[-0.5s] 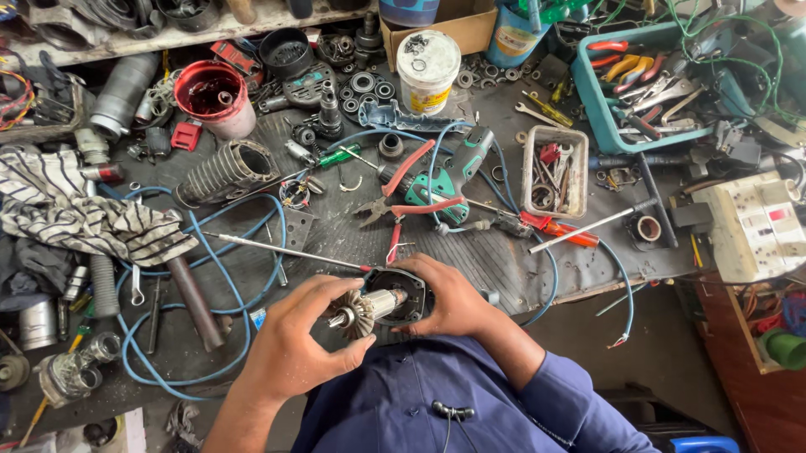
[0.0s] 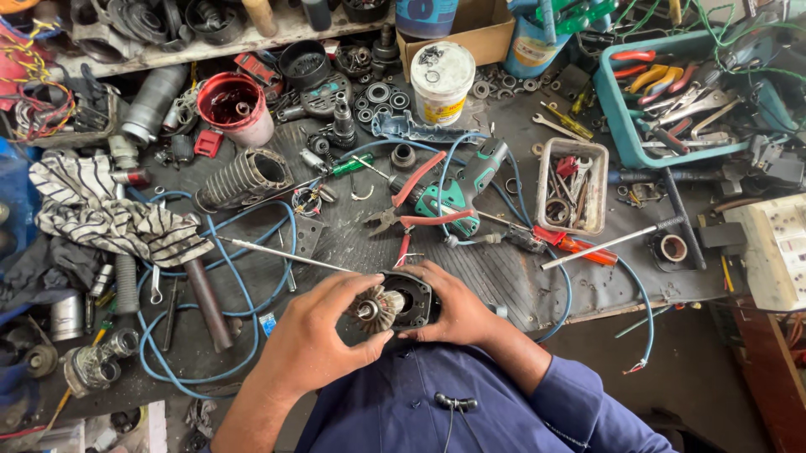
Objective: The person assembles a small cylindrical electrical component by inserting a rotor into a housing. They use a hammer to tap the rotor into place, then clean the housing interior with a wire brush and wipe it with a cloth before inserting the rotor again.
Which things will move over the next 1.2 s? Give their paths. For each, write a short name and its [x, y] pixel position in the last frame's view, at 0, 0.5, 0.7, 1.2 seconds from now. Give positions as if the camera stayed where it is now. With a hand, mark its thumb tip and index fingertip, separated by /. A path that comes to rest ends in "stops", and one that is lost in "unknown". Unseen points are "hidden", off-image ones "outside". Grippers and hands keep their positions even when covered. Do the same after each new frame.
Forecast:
metal motor rotor with fan: [378, 308] [394, 311] stops
left hand: [385, 337]/[376, 275] [398, 338]/[399, 283] [398, 335]/[396, 284] [395, 332]/[393, 285]

